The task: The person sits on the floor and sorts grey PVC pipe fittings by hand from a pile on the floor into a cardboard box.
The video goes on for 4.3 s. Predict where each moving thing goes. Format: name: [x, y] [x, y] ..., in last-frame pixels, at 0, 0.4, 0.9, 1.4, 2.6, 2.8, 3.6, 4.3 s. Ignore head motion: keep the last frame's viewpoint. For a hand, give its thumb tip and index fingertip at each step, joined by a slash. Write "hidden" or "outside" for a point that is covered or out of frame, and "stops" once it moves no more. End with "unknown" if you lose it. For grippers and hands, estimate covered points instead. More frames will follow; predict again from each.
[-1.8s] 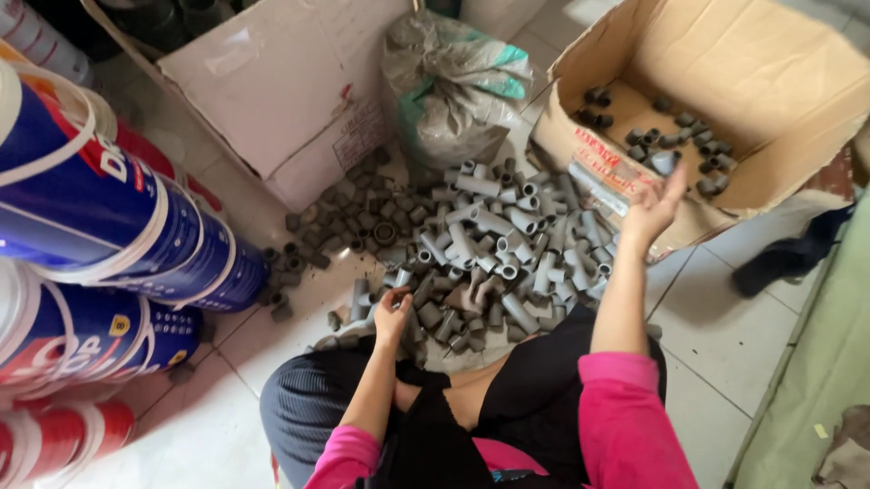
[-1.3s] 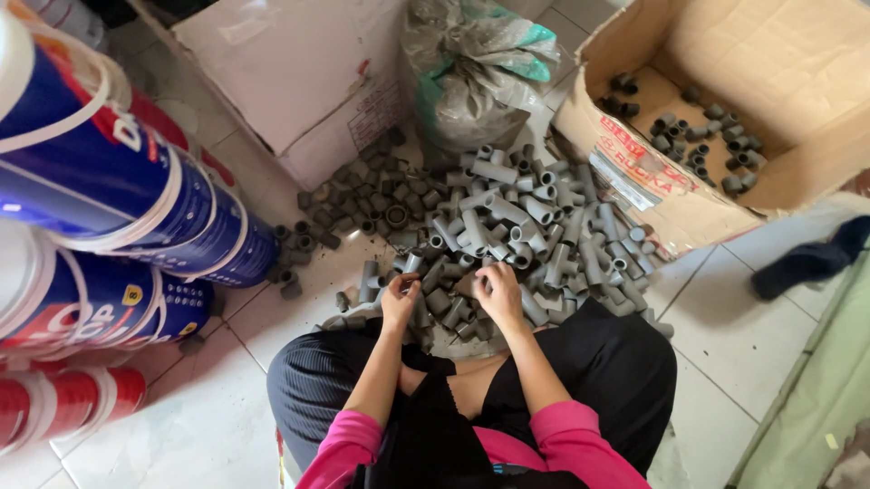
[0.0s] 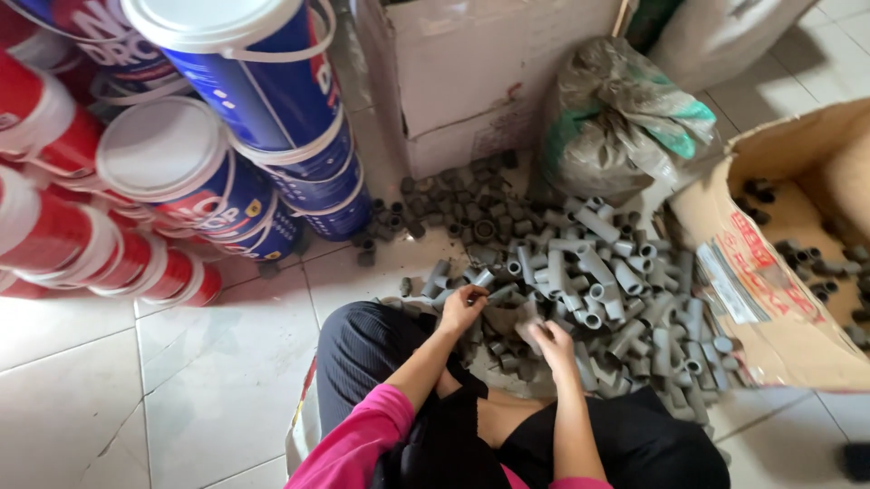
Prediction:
small grey PVC fitting: hidden hidden [358, 253] [439, 269] [514, 316] stops
small brownish rag: [510, 319] [505, 320] [504, 324] [507, 330] [535, 328] [532, 329] [536, 340] [533, 331]
left hand: [486, 299]/[487, 292] [403, 239]/[398, 230] [359, 255]/[343, 258] [447, 271]/[442, 266] [526, 329]/[522, 322] stops
right hand: [530, 324]/[543, 321] [529, 324]/[538, 317] [528, 326]/[531, 320] [534, 319]/[534, 313] [539, 314]/[537, 312] [523, 322]/[527, 308] stops

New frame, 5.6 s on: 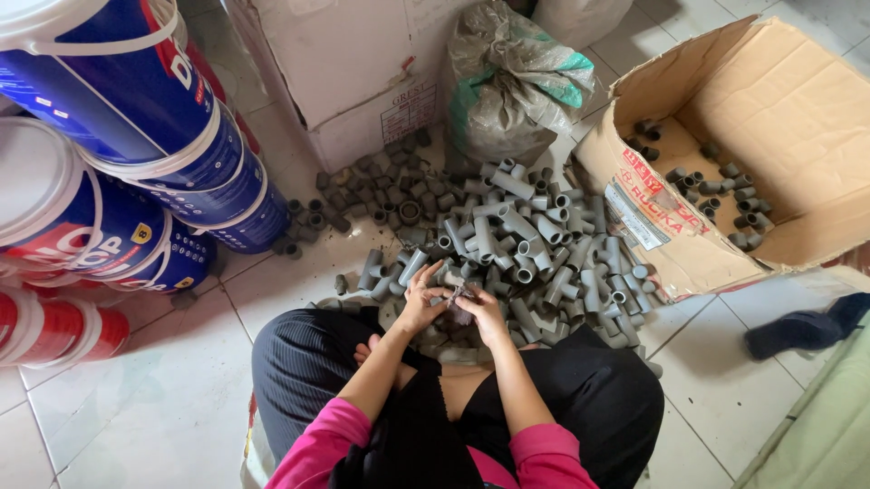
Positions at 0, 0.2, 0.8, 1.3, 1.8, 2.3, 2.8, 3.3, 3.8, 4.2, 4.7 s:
small grey PVC fitting: [451, 288] [453, 286] [450, 282] [449, 293] [449, 290] [444, 287] [446, 282] [440, 285] [444, 277] [445, 282] [407, 263]
small brownish rag: [465, 299] [465, 297] [464, 296] [460, 298] [459, 298] [455, 294] [454, 308] [444, 307] [450, 312] [451, 311] [447, 284]
left hand: [451, 303]/[455, 297] [457, 308]/[458, 300] [460, 303]/[447, 284] [448, 294]/[442, 290] [451, 302]/[447, 285] [440, 284]/[439, 278] [446, 285]/[444, 271] [444, 284]/[441, 270] [442, 280]/[439, 264] [447, 283]/[450, 267] [417, 267]/[403, 263]
right hand: [450, 295]/[459, 283] [462, 286]/[464, 284] [458, 289]/[463, 283] [441, 311]/[452, 280] [463, 291]/[469, 285] [455, 296]/[454, 287] [446, 299]/[446, 292] [445, 308]/[438, 297] [450, 301]/[446, 287] [452, 305]/[448, 303] [457, 303]/[450, 287]

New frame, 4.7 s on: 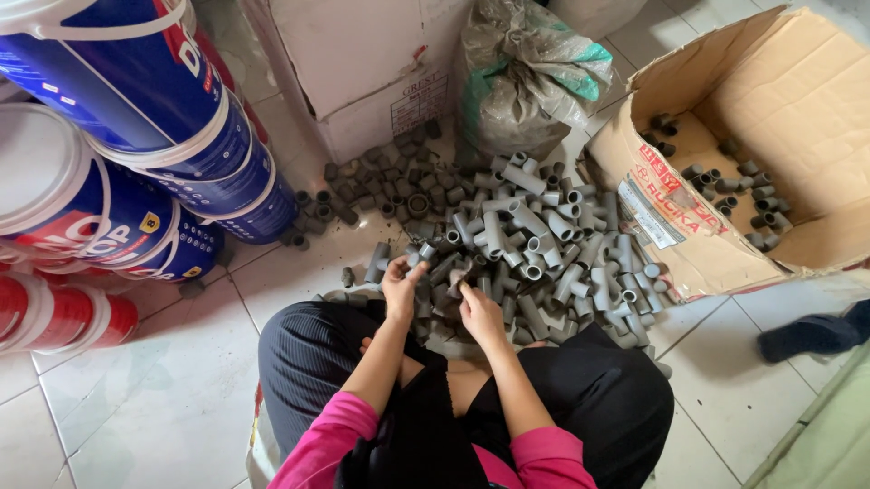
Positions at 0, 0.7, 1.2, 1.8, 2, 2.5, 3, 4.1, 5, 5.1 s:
small grey PVC fitting: [416, 258] [404, 269] [438, 274] [447, 280] [456, 275] [447, 278] [456, 271] [459, 272] [441, 275] [426, 269]
small brownish rag: [455, 280] [464, 284] [464, 296] [457, 295] [452, 301] [452, 303] [453, 305] [459, 306] [459, 290] [460, 284]
left hand: [426, 263]/[411, 258] [426, 295]/[420, 277] [445, 280]/[435, 267] [456, 282]/[448, 275] [457, 279]/[453, 271] [453, 280]/[450, 268] [451, 275]/[448, 263] [450, 273]/[445, 256] [454, 279]/[443, 268] [439, 268]/[428, 262]
right hand: [465, 300]/[459, 283] [463, 301]/[469, 294] [474, 283]/[478, 284] [447, 308]/[452, 293] [449, 295]/[454, 287] [449, 300]/[444, 289] [453, 292]/[458, 279] [458, 291]/[463, 278] [462, 299]/[451, 288] [466, 300]/[457, 284]

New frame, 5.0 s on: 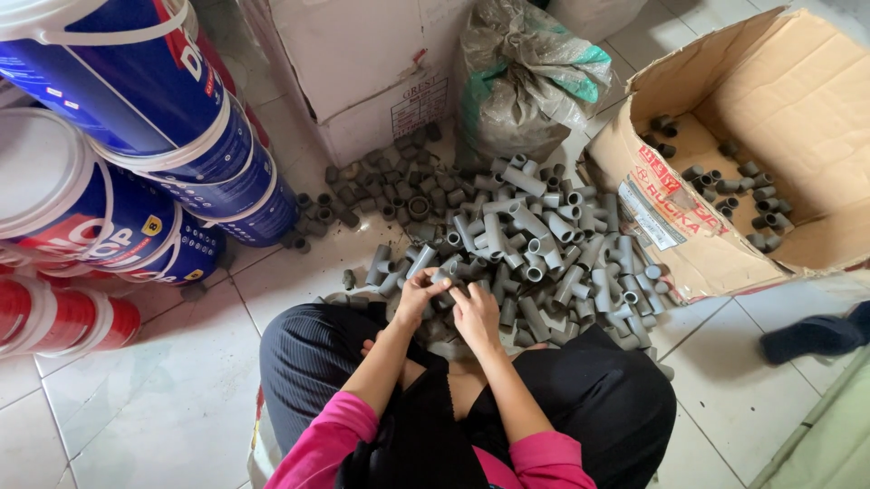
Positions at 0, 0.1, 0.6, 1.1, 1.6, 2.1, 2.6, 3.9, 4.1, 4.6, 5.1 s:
small grey PVC fitting: [440, 277] [425, 271] [426, 279] [430, 280] [453, 284] [453, 283] [454, 285] [456, 284] [453, 283] [454, 282] [557, 266]
small brownish rag: [458, 292] [459, 286] [473, 287] [464, 286] [457, 301] [462, 287] [464, 289] [480, 310] [482, 293] [486, 296] [491, 298]
left hand: [453, 280]/[442, 270] [438, 270]/[427, 264] [441, 287]/[427, 268] [445, 280]/[438, 271] [459, 290]/[453, 283] [455, 292]/[454, 287] [460, 295]/[460, 292] [449, 284]/[451, 281] [446, 277]/[449, 279] [444, 276]/[446, 279] [453, 282]/[448, 276]
right hand: [461, 301]/[450, 290] [465, 301]/[456, 286] [471, 298]/[471, 278] [462, 294]/[460, 279] [463, 287]/[467, 275] [451, 298]/[462, 276] [450, 305]/[462, 282] [472, 287]/[472, 298] [482, 285]/[485, 290] [455, 301]/[465, 268] [547, 271]/[567, 258]

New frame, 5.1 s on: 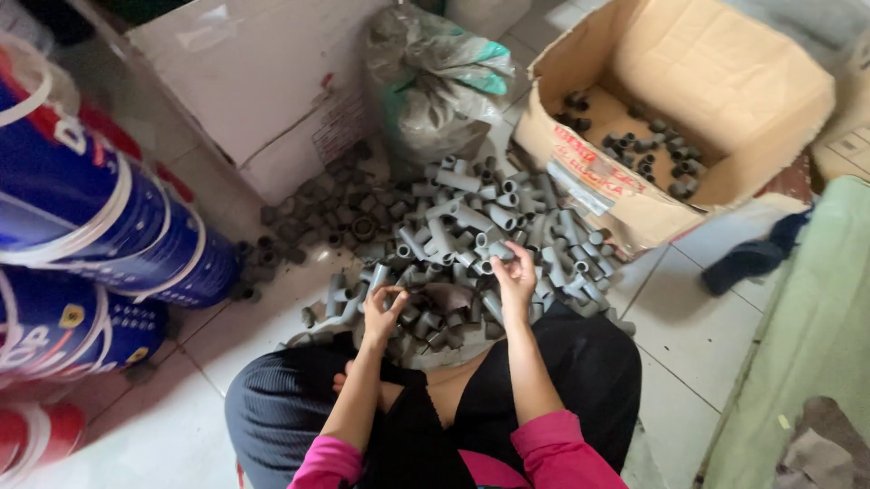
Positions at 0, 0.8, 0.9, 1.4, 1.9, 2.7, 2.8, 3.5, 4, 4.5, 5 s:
grey PVC end cap: [387, 299] [430, 305] [432, 306] [472, 307] [635, 373] [731, 446] [718, 437] [673, 432] [521, 319] [452, 316] [459, 316]
light grey cloth: [813, 465] [813, 465] [813, 465] [813, 465] [813, 465] outside outside [783, 414] [500, 348] [497, 356] [499, 346]
left hand: [407, 292]/[401, 287] [435, 321]/[425, 296] [433, 322]/[426, 298] [477, 319]/[474, 297] [639, 389]/[651, 362] [726, 464]/[742, 435] [714, 454]/[728, 425] [666, 455]/[685, 417] [533, 351]/[530, 305] [458, 334]/[448, 307] [458, 329]/[456, 301]
right hand: [492, 259]/[507, 243] [420, 312]/[432, 299] [421, 314]/[434, 299] [464, 320]/[477, 295] [620, 383]/[645, 362] [834, 483]/[849, 471] [833, 481]/[838, 474] [860, 375]/[869, 384] [573, 315]/[528, 271] [526, 294]/[491, 265] [544, 335]/[517, 315]

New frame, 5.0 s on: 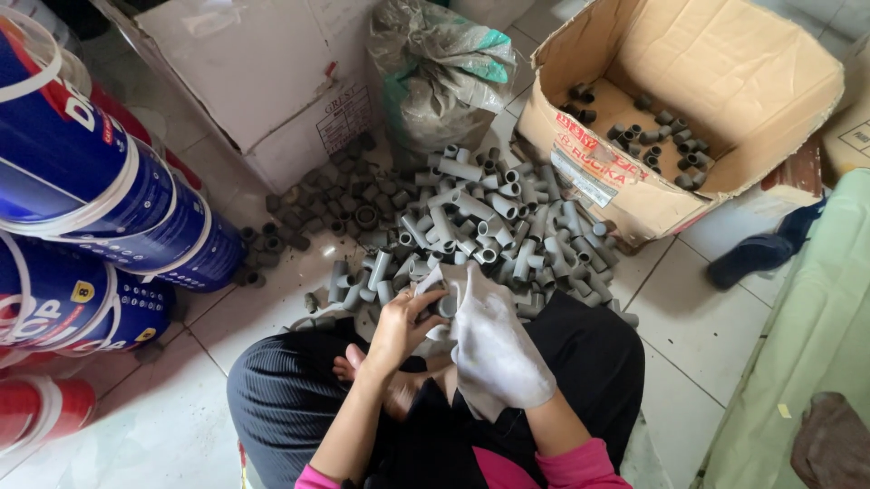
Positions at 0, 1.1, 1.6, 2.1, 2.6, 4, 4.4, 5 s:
grey PVC end cap: [447, 307] [454, 317] [393, 270] [321, 251] [388, 255] [421, 298] [427, 299] [432, 302]
light grey cloth: [489, 340] [485, 338] [471, 341] [426, 308] [436, 284] [669, 212] [682, 226] [692, 212]
left hand: [446, 320]/[444, 292] [460, 332]/[455, 308] [390, 272]/[403, 261] [307, 247]/[326, 230] [371, 252]/[407, 236] [412, 293]/[434, 298] [423, 295]/[433, 298] [436, 302]/[438, 302]
right hand: [535, 329]/[508, 309] [541, 353]/[515, 342] [508, 313]/[481, 309] [560, 296]/[527, 291] [485, 321]/[441, 300] [687, 217]/[698, 222] [731, 209]/[726, 196] [472, 290]/[469, 260]

